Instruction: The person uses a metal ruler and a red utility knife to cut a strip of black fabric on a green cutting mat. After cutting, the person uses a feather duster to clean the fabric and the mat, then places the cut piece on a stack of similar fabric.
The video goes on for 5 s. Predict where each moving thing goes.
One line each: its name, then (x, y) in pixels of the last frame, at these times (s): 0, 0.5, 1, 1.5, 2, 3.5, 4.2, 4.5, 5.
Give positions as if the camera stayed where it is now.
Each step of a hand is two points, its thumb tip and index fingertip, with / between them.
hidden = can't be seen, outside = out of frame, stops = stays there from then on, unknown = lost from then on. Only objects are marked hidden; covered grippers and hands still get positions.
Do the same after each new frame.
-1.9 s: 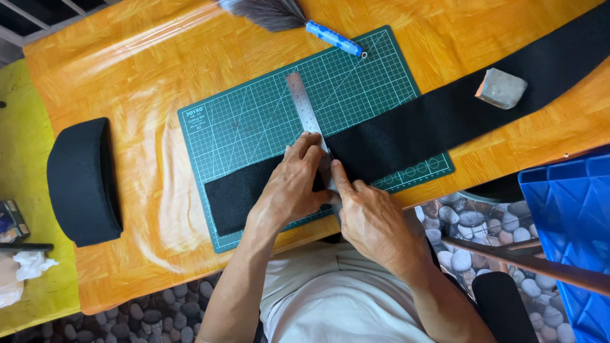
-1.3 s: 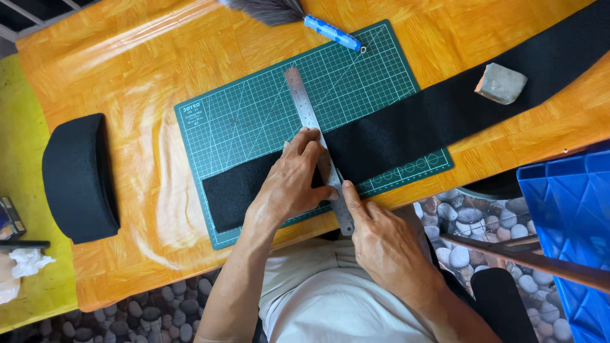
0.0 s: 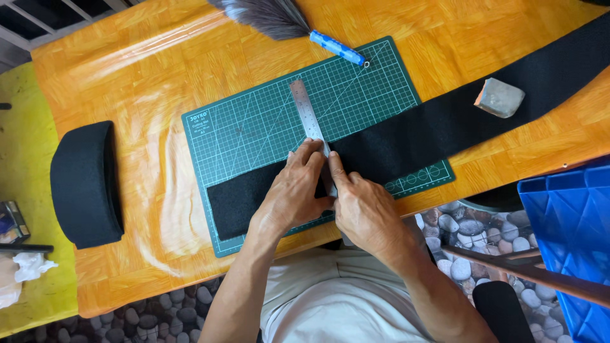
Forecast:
metal ruler: (325, 154) (325, 154) (325, 154) (325, 154) (325, 154) (316, 178) (319, 148) (312, 156) (312, 156)
red utility knife: hidden hidden hidden (338, 171) (348, 171) (372, 164) stops
feather duster with blue handle: (278, 17) (278, 17) (278, 17) (278, 17) (278, 17) (278, 17) (278, 17) (252, 3) (255, 2)
short rectangular black fabric piece: (254, 196) (254, 196) (254, 196) (254, 196) (254, 196) (254, 196) (254, 196) (274, 191) (242, 172)
left hand: (334, 207)/(322, 167) (334, 208)/(324, 166) (333, 206)/(324, 166) (334, 206)/(323, 168) (337, 207)/(324, 170) (338, 204)/(321, 150) (333, 198)/(313, 147) (297, 232)/(272, 170) (253, 211)/(197, 178)
right hand: (343, 199)/(332, 153) (343, 200)/(333, 154) (347, 209)/(337, 163) (352, 199)/(341, 153) (356, 188)/(350, 141) (344, 244)/(331, 207) (360, 174)/(355, 155) (327, 65)/(324, 38) (318, 69)/(312, 37)

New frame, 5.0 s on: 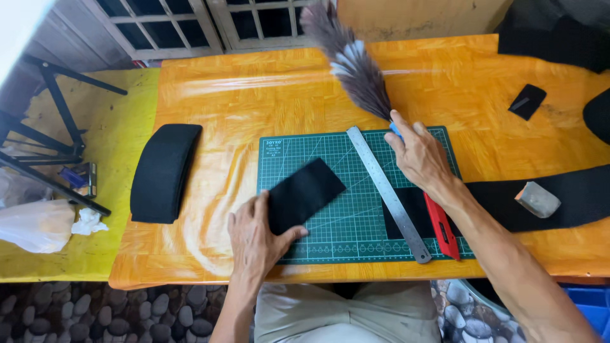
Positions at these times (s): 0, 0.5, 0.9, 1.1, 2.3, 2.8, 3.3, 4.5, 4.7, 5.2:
feather duster with blue handle: (360, 78) (326, 185) (331, 163) (301, 221) (332, 186) (353, 151) (337, 161) (340, 148) (400, 134) (291, 132)
short rectangular black fabric piece: (300, 197) (274, 197) (276, 192) (279, 184) (277, 195) (284, 193) (269, 179) (269, 181) (270, 182) (265, 187)
left hand: (305, 231)/(267, 189) (283, 224)/(249, 207) (283, 223)/(248, 207) (274, 233)/(249, 220) (287, 219)/(253, 206) (277, 193)/(274, 180) (280, 203)/(262, 195) (279, 223)/(262, 207) stops
right hand: (392, 135)/(393, 112) (404, 214)/(374, 193) (393, 203)/(369, 181) (382, 231)/(353, 216) (391, 227)/(372, 209) (415, 221)/(403, 189) (401, 220)/(385, 189) (392, 205)/(369, 173) (426, 196)/(414, 167) (353, 183)/(327, 151)

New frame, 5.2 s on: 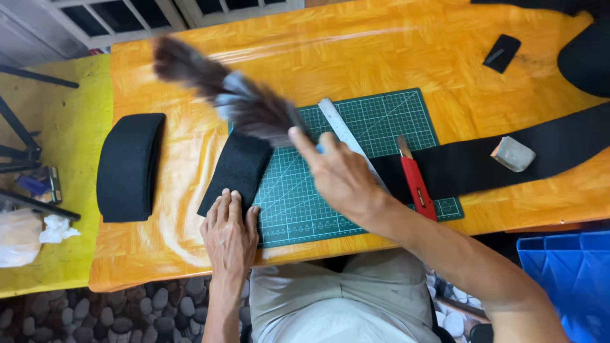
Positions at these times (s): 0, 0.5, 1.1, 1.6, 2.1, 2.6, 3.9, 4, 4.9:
feather duster with blue handle: (253, 110) (434, 91) (245, 86) (225, 106) (335, 51) (452, 72) (302, 102) (279, 119) (409, 121)
short rectangular black fabric piece: (238, 171) (240, 167) (240, 165) (232, 169) (241, 167) (242, 169) (242, 163) (242, 172) (222, 162)
left hand: (256, 206)/(237, 192) (255, 208)/(235, 192) (255, 207)/(236, 192) (245, 208)/(230, 195) (250, 209)/(235, 193) (253, 211)/(238, 195) (250, 210)/(241, 196) (229, 213)/(229, 202) (247, 205)/(250, 187)
right hand: (323, 157)/(293, 127) (470, 148)/(458, 117) (291, 117)/(276, 98) (298, 136)/(265, 113) (354, 97)/(357, 75) (479, 138)/(471, 104) (344, 155)/(330, 129) (339, 165)/(323, 140) (478, 187)/(464, 153)

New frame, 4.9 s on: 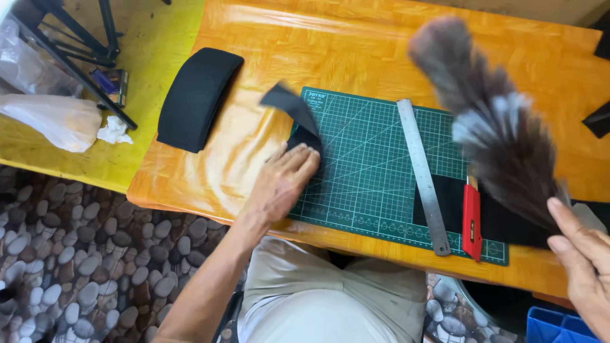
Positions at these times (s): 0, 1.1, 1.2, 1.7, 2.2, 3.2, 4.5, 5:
feather duster with blue handle: (503, 148) (376, 142) (403, 108) (345, 169) (400, 115) (364, 122) (397, 182) (448, 96)
short rectangular black fabric piece: (300, 124) (312, 137) (319, 131) (322, 124) (318, 130) (312, 137) (315, 127) (328, 143)
left hand: (308, 173)/(317, 157) (316, 182)/(317, 168) (317, 182)/(318, 164) (319, 182)/(317, 169) (317, 181)/(317, 165) (318, 181)/(318, 165) (316, 180)/(318, 164) (320, 167)/(328, 153)
right hand: (555, 239)/(554, 201) (441, 173)/(419, 152) (443, 176)/(426, 148) (418, 199)/(393, 178) (432, 189)/(415, 157) (408, 191)/(393, 164) (468, 243)/(442, 208) (471, 188)/(493, 145)

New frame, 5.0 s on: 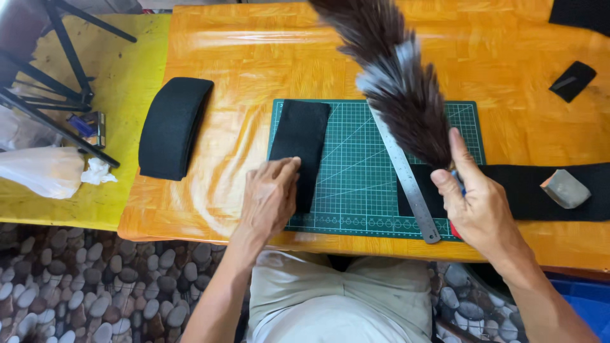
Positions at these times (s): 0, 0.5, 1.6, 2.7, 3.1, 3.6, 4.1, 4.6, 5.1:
feather duster with blue handle: (402, 91) (443, 99) (328, 166) (331, 121) (326, 120) (317, 163) (371, 102) (402, 110) (317, 174)
short rectangular black fabric piece: (298, 152) (289, 142) (285, 128) (280, 154) (281, 154) (286, 145) (285, 152) (294, 146) (293, 125)
left hand: (295, 177)/(301, 162) (293, 166)/(285, 150) (290, 188)/(282, 167) (254, 166)/(247, 157) (253, 170)/(244, 161) (251, 170)/(239, 161) (255, 174)/(240, 157) (288, 154)/(286, 149) (292, 188)/(284, 186)
right hand: (439, 175)/(454, 130) (457, 179)/(450, 176) (393, 194)/(369, 170) (400, 180)/(371, 154) (402, 175)/(367, 146) (376, 181)/(352, 157) (415, 164)/(391, 124) (454, 183)/(446, 142) (390, 193)/(359, 180)

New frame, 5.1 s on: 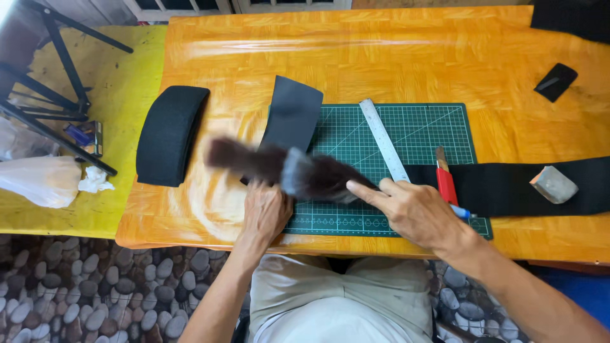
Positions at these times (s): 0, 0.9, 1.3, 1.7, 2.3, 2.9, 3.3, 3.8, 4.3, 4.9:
feather duster with blue handle: (313, 176) (342, 125) (290, 103) (491, 92) (344, 122) (343, 115) (352, 70) stops
short rectangular black fabric piece: (289, 131) (284, 144) (285, 146) (288, 139) (287, 141) (288, 144) (291, 140) (282, 157) (242, 165) (177, 131)
left hand: (289, 192)/(281, 191) (295, 183)/(286, 167) (296, 183)/(285, 167) (296, 185)/(286, 167) (297, 184)/(286, 168) (302, 187)/(287, 168) (278, 185)/(286, 171) (240, 177)/(240, 169) (197, 187)/(196, 184) (150, 167)/(131, 163)
right hand: (385, 194)/(354, 182) (396, 166)/(368, 135) (323, 133)/(309, 116) (502, 157)/(501, 118) (394, 185)/(362, 152) (394, 147)/(372, 122) (396, 84)/(378, 65) (324, 131)/(324, 120) (268, 122)/(267, 116) (199, 83)/(198, 74)

